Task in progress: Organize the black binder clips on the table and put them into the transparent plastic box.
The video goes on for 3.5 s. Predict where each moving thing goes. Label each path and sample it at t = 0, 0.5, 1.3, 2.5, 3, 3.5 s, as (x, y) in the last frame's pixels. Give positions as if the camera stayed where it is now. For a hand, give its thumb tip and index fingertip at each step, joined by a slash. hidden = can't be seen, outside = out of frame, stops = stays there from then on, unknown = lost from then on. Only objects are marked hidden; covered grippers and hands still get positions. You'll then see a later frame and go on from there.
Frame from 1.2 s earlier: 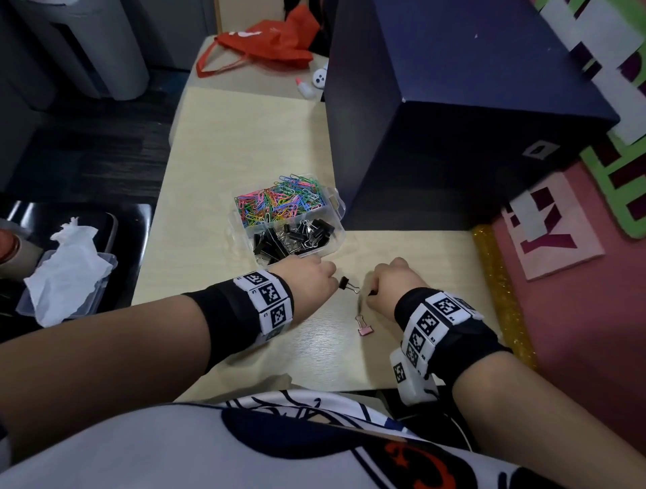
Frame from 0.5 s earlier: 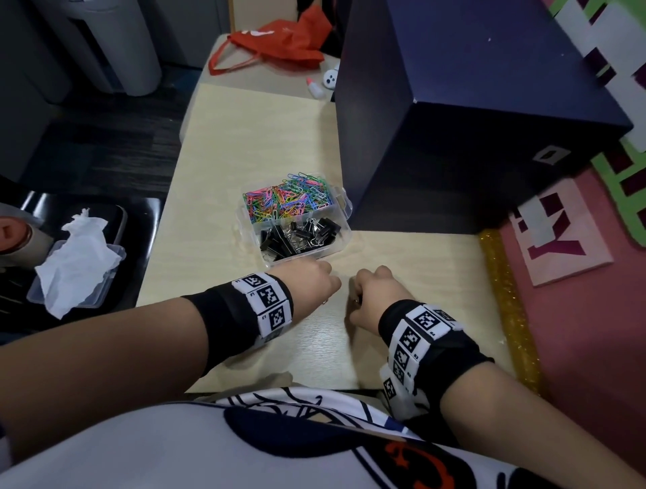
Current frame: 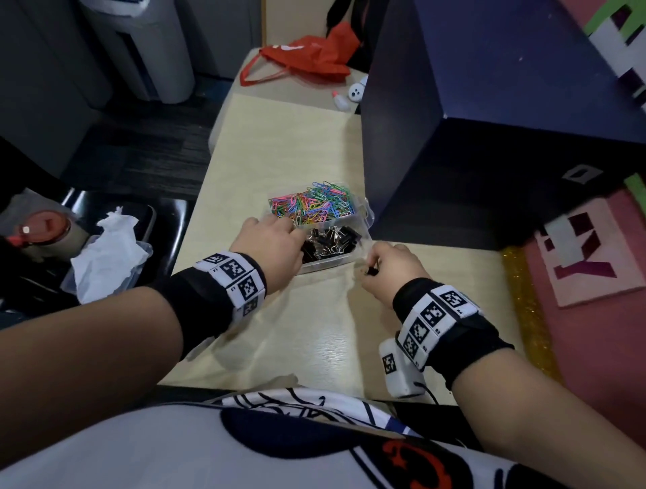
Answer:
transparent plastic box of clips: (319, 225) (319, 225) (330, 258) (359, 295) stops
left hand: (303, 249)/(300, 234) (310, 265)/(310, 243) (324, 282)/(310, 283) (324, 280)/(334, 256) (345, 279)/(342, 240) (349, 285)/(346, 245)
right hand: (367, 274)/(368, 266) (346, 256)/(327, 239) (369, 271)/(360, 270) (403, 300)/(411, 292) (405, 303)/(390, 278) (406, 291)/(414, 284)

